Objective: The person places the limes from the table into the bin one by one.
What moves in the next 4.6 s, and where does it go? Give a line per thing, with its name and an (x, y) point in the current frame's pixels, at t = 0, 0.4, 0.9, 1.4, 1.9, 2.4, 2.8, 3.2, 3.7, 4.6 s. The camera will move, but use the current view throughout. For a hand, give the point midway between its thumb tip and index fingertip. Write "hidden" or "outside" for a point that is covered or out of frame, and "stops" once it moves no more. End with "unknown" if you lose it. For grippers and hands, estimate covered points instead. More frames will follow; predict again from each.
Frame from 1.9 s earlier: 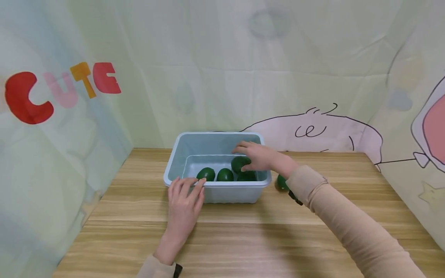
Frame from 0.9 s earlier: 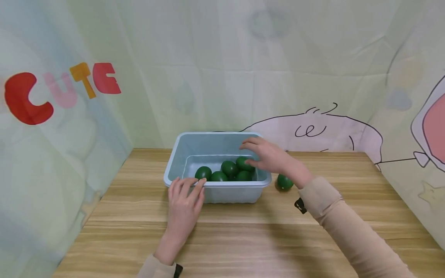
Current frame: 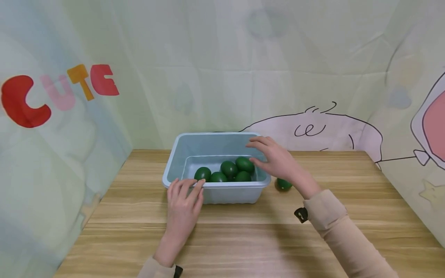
right hand: (240, 153) (243, 152) (250, 154) (257, 157) (261, 160) (263, 164) (265, 166) (268, 169) (269, 172) (269, 178)

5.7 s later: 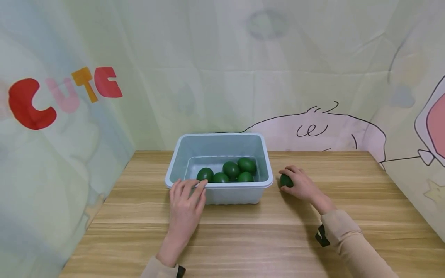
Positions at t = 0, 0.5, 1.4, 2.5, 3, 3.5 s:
green lime: (287, 180) (288, 180) (290, 178) (289, 172) (289, 170) (288, 167)
right hand: (271, 179) (272, 179) (274, 176) (273, 170) (273, 169) (271, 166)

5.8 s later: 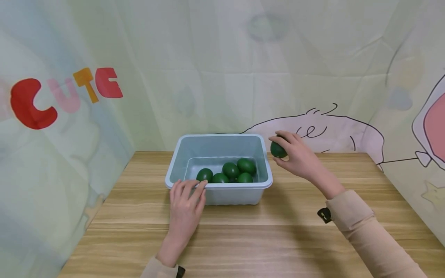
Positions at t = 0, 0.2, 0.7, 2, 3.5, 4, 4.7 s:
green lime: (279, 148) (276, 147) (270, 145) (252, 142) (231, 153) (227, 157) (214, 170)
right hand: (263, 148) (260, 147) (253, 147) (236, 145) (219, 158) (217, 161) (221, 158)

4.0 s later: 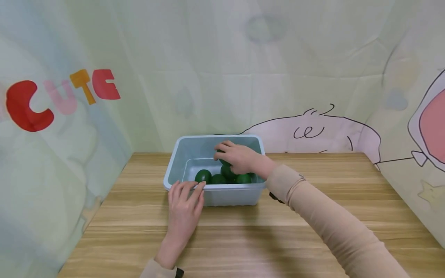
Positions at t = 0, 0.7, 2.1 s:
green lime: (225, 158) (212, 171) (212, 171)
right hand: (215, 162) (219, 159) (231, 153)

